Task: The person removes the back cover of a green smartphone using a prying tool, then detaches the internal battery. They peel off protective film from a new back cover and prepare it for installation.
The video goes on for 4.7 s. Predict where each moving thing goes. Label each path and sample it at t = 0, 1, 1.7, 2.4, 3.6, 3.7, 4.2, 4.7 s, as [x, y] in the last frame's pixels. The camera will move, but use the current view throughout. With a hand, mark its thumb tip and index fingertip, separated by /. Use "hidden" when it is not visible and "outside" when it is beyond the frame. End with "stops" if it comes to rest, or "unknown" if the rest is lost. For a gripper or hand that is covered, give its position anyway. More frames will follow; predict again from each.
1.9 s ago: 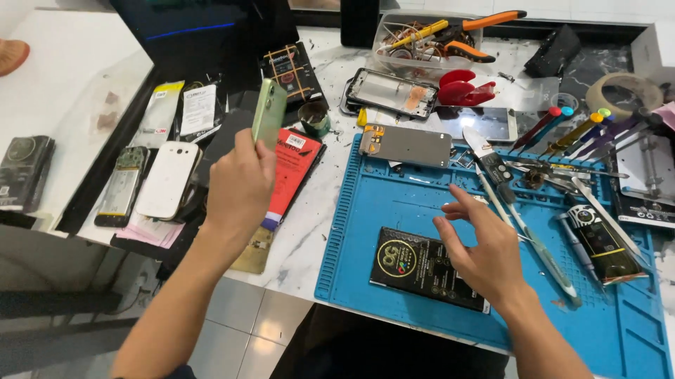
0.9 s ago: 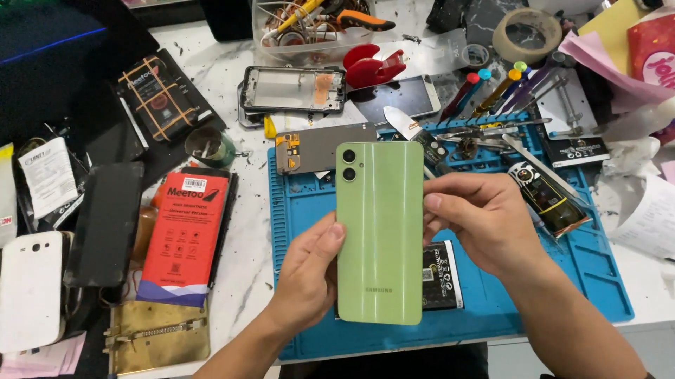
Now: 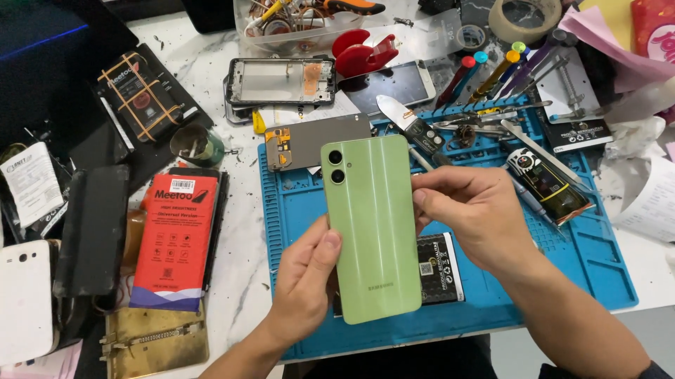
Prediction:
green smartphone: [371, 228] [253, 209] [296, 210] [278, 210] [232, 212] [217, 221] [293, 228] [353, 238]
green phone back cover: [371, 228] hidden [294, 210] hidden hidden hidden [293, 228] [353, 238]
metal prying tool with black handle: [412, 125] [412, 125] [428, 116] hidden hidden hidden hidden hidden
black OG screen protector package: [409, 274] [409, 274] [409, 274] [527, 175] [534, 206] [535, 209] [307, 247] [307, 247]
left hand: [335, 236]/[365, 210] [225, 195]/[277, 202] [285, 210]/[299, 205] [236, 220]/[314, 204] [226, 193]/[262, 172] [153, 236]/[259, 192] [310, 241]/[324, 204] [363, 247]/[384, 197]
right hand: [414, 196]/[403, 186] [448, 199]/[445, 192] [433, 136]/[433, 123] [483, 255]/[495, 191] [569, 284]/[595, 205] [546, 272]/[572, 187] [385, 196]/[376, 155] [582, 171]/[449, 138]

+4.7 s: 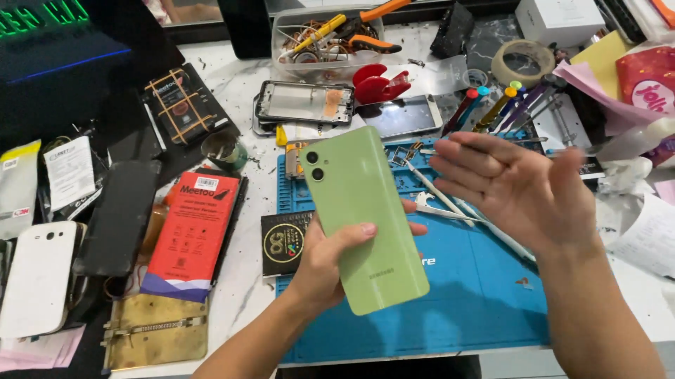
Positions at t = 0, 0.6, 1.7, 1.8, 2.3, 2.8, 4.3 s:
green smartphone: [364, 220] [346, 213] [343, 211] [342, 211] [338, 213] [338, 214] [324, 202]
green phone back cover: [364, 220] [346, 213] [343, 211] [342, 211] [338, 213] [338, 214] [324, 202]
metal prying tool with black handle: hidden [495, 191] [484, 222] [484, 222] [446, 219] [480, 230] [409, 146]
left hand: [374, 224]/[395, 188] [371, 227]/[375, 189] [374, 229]/[370, 189] [373, 229]/[370, 189] [378, 230]/[374, 195] [375, 233]/[375, 197] [339, 204]/[329, 167]
right hand: [576, 156]/[457, 139] [422, 219]/[428, 213] [415, 221]/[433, 225] [414, 221]/[432, 225] [406, 224]/[421, 232] [408, 231]/[426, 230] [570, 115]/[529, 117]

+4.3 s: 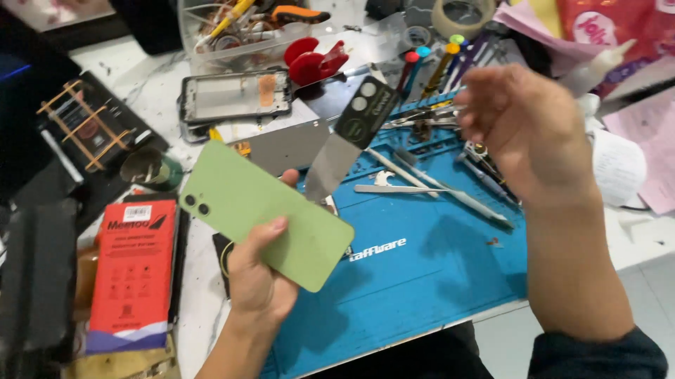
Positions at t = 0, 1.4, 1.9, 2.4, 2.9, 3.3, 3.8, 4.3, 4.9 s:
green smartphone: [268, 216] [278, 221] [277, 222] [279, 223] [284, 225] [301, 229] [305, 232] [302, 232] [280, 230]
green phone back cover: [268, 216] [278, 221] [277, 222] [279, 223] [284, 225] [301, 229] [305, 232] [302, 232] [280, 230]
metal prying tool with black handle: [349, 135] [360, 151] [353, 153] [355, 161] [364, 164] [371, 197] [394, 198] [390, 195] [395, 186]
translucent squeeze bottle: [591, 74] [438, 167] [391, 171] [390, 175] [429, 168] [597, 112] [597, 128] [517, 154] [517, 154]
left hand: [282, 217]/[268, 172] [300, 229]/[292, 179] [299, 232]/[295, 181] [301, 234]/[294, 182] [305, 234]/[304, 187] [318, 230]/[322, 195] [320, 231]/[316, 192] [315, 233]/[322, 195] [297, 222]/[307, 197]
right hand: [512, 72]/[471, 80] [453, 173]/[456, 143] [419, 166]/[416, 141] [423, 171]/[417, 144] [457, 180]/[457, 136] [560, 131]/[610, 93] [568, 131]/[604, 119] [571, 211]/[566, 200] [352, 223]/[345, 221]

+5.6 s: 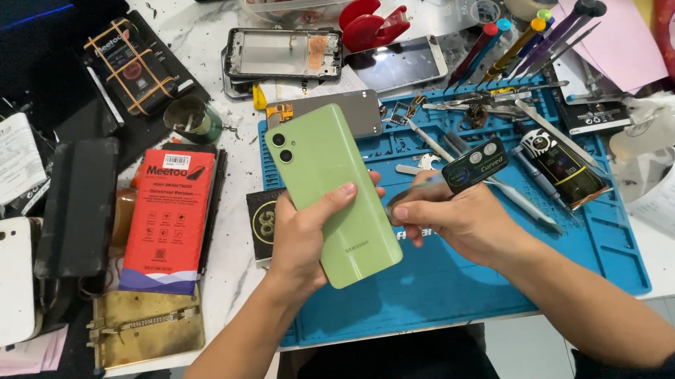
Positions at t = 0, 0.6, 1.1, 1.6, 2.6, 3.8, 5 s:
green smartphone: [333, 196] [329, 194] [320, 186] [341, 196] [346, 197] [333, 188] [325, 184]
green phone back cover: [333, 196] [329, 194] [320, 186] [341, 196] [346, 197] [333, 188] [325, 184]
metal prying tool with black handle: [454, 178] [448, 183] [438, 176] [428, 225] [425, 245] [431, 244] [429, 251]
left hand: [355, 186]/[360, 169] [350, 184]/[354, 165] [342, 178]/[343, 158] [364, 195]/[370, 175] [369, 194]/[370, 179] [353, 182]/[347, 168] [341, 176]/[334, 164]
right hand: [400, 211]/[398, 217] [396, 218]/[413, 220] [392, 212]/[394, 215] [420, 227]/[404, 195] [398, 252]/[401, 266] [404, 245]/[406, 260] [396, 235]/[396, 254]

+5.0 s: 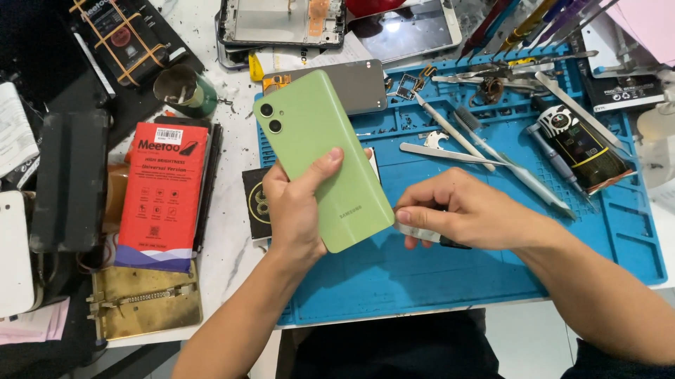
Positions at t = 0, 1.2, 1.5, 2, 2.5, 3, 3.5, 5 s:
green smartphone: [324, 161] [301, 153] [302, 150] [300, 153] [300, 151] [300, 151] [317, 131] [309, 194]
green phone back cover: [324, 161] [301, 153] [302, 150] [300, 153] [300, 151] [300, 151] [317, 131] [309, 198]
metal prying tool with black handle: [432, 234] [417, 212] [431, 241] [420, 254] [407, 254] [389, 267] [416, 241] hidden
left hand: [341, 152]/[335, 139] [316, 138]/[305, 129] [314, 138]/[307, 122] [312, 141]/[304, 127] [307, 136]/[301, 124] [303, 132]/[300, 123] [295, 131]/[289, 120] [345, 195]/[378, 205]
right hand: [398, 217]/[398, 236] [385, 203]/[381, 216] [386, 195]/[384, 229] [372, 209]/[378, 237] [366, 209]/[367, 241] [356, 217]/[359, 249] [377, 197]/[377, 226] [385, 208]/[399, 216]

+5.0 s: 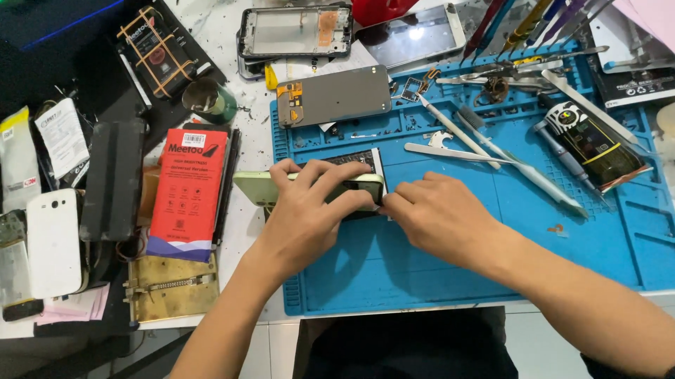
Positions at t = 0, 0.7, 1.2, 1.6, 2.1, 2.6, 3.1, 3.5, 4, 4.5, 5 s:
green smartphone: [308, 189] [310, 186] [310, 180] [343, 155] [378, 163] [373, 159] [374, 167] [368, 166] [366, 174] [373, 162] [380, 153]
green phone back cover: [308, 193] [310, 189] [310, 183] [343, 164] [378, 183] [366, 187] [364, 190] [340, 197] [335, 216] [306, 235] [307, 229]
metal prying tool with black handle: hidden [452, 139] [464, 168] stops
left hand: [343, 191]/[372, 199] [313, 191]/[363, 199] [334, 183]/[353, 172] [344, 145]/[355, 128] [365, 148]/[376, 150] [344, 154]/[353, 154] [348, 156]/[352, 156] [379, 196]/[333, 183] [316, 175]/[326, 210] [278, 193]/[290, 230] [280, 189]/[286, 219]
right hand: [384, 205]/[398, 212] [457, 146]/[456, 130] [393, 189]/[381, 183] [400, 185]/[395, 139] [420, 167]/[430, 153] [401, 193]/[415, 165] [406, 202]/[419, 148] [408, 184]/[384, 175] [407, 176]/[387, 178] [415, 144]/[395, 146] [423, 138]/[404, 138]

